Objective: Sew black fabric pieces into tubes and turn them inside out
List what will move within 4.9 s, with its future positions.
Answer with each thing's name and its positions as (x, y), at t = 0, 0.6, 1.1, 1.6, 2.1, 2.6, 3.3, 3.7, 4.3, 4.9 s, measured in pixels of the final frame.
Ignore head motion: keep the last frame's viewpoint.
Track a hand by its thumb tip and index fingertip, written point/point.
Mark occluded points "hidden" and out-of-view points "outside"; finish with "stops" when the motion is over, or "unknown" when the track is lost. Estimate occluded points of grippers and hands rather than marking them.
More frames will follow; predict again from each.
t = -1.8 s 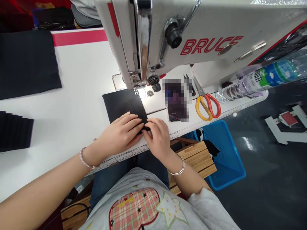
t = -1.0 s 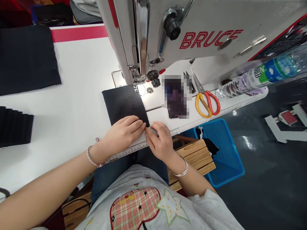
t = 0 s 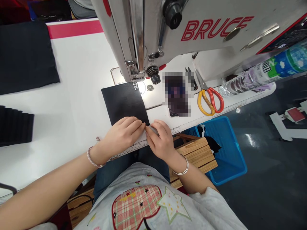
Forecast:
small black fabric piece: (125, 106) (125, 105) (128, 104) (127, 103) (125, 102) (122, 96) (119, 89) (119, 88) stops
left hand: (141, 130)/(146, 126) (141, 126)/(146, 120) (138, 123)/(145, 112) (138, 123)/(145, 111) (138, 118)/(144, 107) (137, 112)/(142, 102) (136, 108)/(142, 101) (136, 108)/(141, 101) (135, 109)/(145, 103) (137, 109)/(141, 105)
right hand: (148, 133)/(145, 128) (148, 133)/(144, 129) (149, 131)/(145, 127) (148, 132)/(145, 128) (147, 130)/(145, 123) (144, 125)/(143, 117) (142, 121)/(141, 111) (140, 118)/(140, 108) stops

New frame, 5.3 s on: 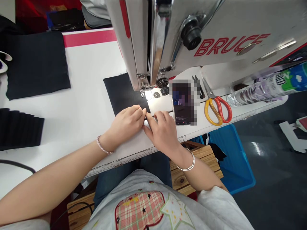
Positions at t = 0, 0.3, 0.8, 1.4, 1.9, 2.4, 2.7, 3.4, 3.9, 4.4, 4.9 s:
small black fabric piece: (126, 95) (125, 92) (124, 90) (123, 89) stops
left hand: (142, 116)/(147, 113) (142, 113)/(147, 109) (138, 110)/(144, 105) (136, 108)/(141, 109) (137, 110)/(143, 108) (137, 110)/(144, 108) (138, 110)/(145, 109) (139, 110)/(143, 110) stops
right hand: (144, 125)/(146, 114) (142, 123)/(145, 111) (146, 117)/(148, 110) (148, 103)/(146, 109) (148, 105)/(148, 111) (149, 104)/(148, 110) (151, 105)/(149, 110) (154, 107)/(151, 112) (153, 107)/(151, 112) (154, 107)/(149, 107) (152, 108)/(149, 113)

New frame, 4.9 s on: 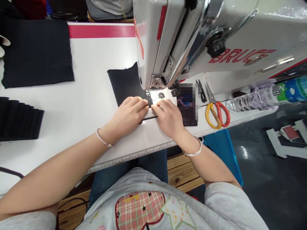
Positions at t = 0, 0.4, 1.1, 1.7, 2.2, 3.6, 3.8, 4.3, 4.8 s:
small black fabric piece: (129, 86) (129, 87) (127, 81) (125, 76) (124, 76) (118, 83) (109, 89) (96, 138) (111, 147)
left hand: (145, 111)/(149, 110) (143, 112)/(151, 109) (142, 108)/(147, 107) (140, 103)/(144, 105) (140, 102)/(144, 105) (134, 105)/(141, 104) (129, 110)/(138, 106) (135, 150)/(138, 138) (95, 140)/(90, 127)
right hand: (158, 108)/(153, 112) (157, 108)/(153, 110) (157, 104)/(154, 109) (159, 109)/(153, 111) (157, 113)/(149, 109) (157, 113)/(151, 111) (157, 113)/(151, 111) (158, 118)/(151, 113) (136, 169)/(130, 164)

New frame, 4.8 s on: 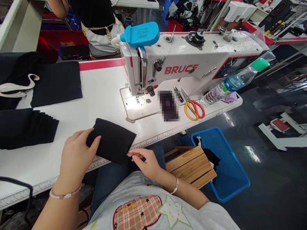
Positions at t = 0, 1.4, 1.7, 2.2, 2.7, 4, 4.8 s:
small black fabric piece: (111, 141) (134, 153) (134, 156) (135, 161) (138, 159) (131, 152) (132, 139)
left hand: (99, 135)/(94, 128) (128, 161)/(115, 162) (128, 160)/(119, 162) (128, 159)/(122, 148) (127, 164)/(116, 150) (132, 153)/(124, 153) (132, 145)/(129, 155)
right hand: (133, 156)/(127, 154) (145, 161)/(155, 155) (146, 156)/(156, 156) (142, 163)/(153, 155) (143, 164)/(150, 158) (148, 155)/(153, 151) (136, 149)/(140, 152)

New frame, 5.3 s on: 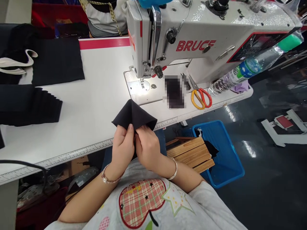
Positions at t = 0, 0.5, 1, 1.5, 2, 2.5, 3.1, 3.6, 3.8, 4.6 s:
small black fabric piece: (133, 117) (132, 120) (126, 123) (122, 123) (117, 121) (121, 118) (121, 122) (126, 123) (126, 124) (127, 126)
left hand: (132, 123)/(134, 115) (135, 138)/(133, 147) (120, 143)/(123, 129) (121, 142)/(121, 122) (117, 138)/(119, 124) (123, 136)/(118, 138) (132, 133)/(124, 119) (124, 127)/(119, 116) (125, 128)/(119, 115) (129, 132)/(124, 117)
right hand: (138, 134)/(130, 127) (142, 136)/(134, 125) (137, 141)/(126, 138) (133, 138)/(121, 137) (125, 140)/(114, 139) (127, 144)/(115, 132) (127, 150)/(119, 142) (123, 152)/(118, 142) (126, 149)/(120, 138) (124, 150)/(119, 132)

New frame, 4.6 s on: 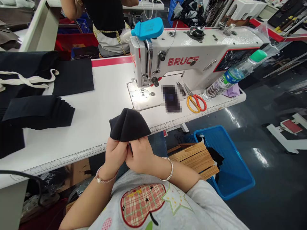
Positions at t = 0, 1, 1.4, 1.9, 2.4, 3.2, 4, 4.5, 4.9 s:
small black fabric piece: (129, 126) (122, 126) (125, 135) (125, 142) (132, 155) (142, 146) (142, 143) (140, 147) (135, 139)
left hand: (130, 130)/(126, 118) (125, 126)/(120, 115) (126, 136)/(125, 127) (125, 144)/(125, 136) (124, 156)/(132, 145) (136, 144)/(145, 144) (134, 130)/(141, 136) (135, 136)/(145, 141) (134, 139)/(138, 132)
right hand: (126, 148)/(122, 131) (139, 133)/(142, 126) (145, 127)/(143, 122) (139, 136)/(135, 131) (141, 143)/(139, 139) (150, 139)/(142, 138) (151, 135)/(147, 140) (145, 132)/(142, 134) (146, 136)/(141, 129)

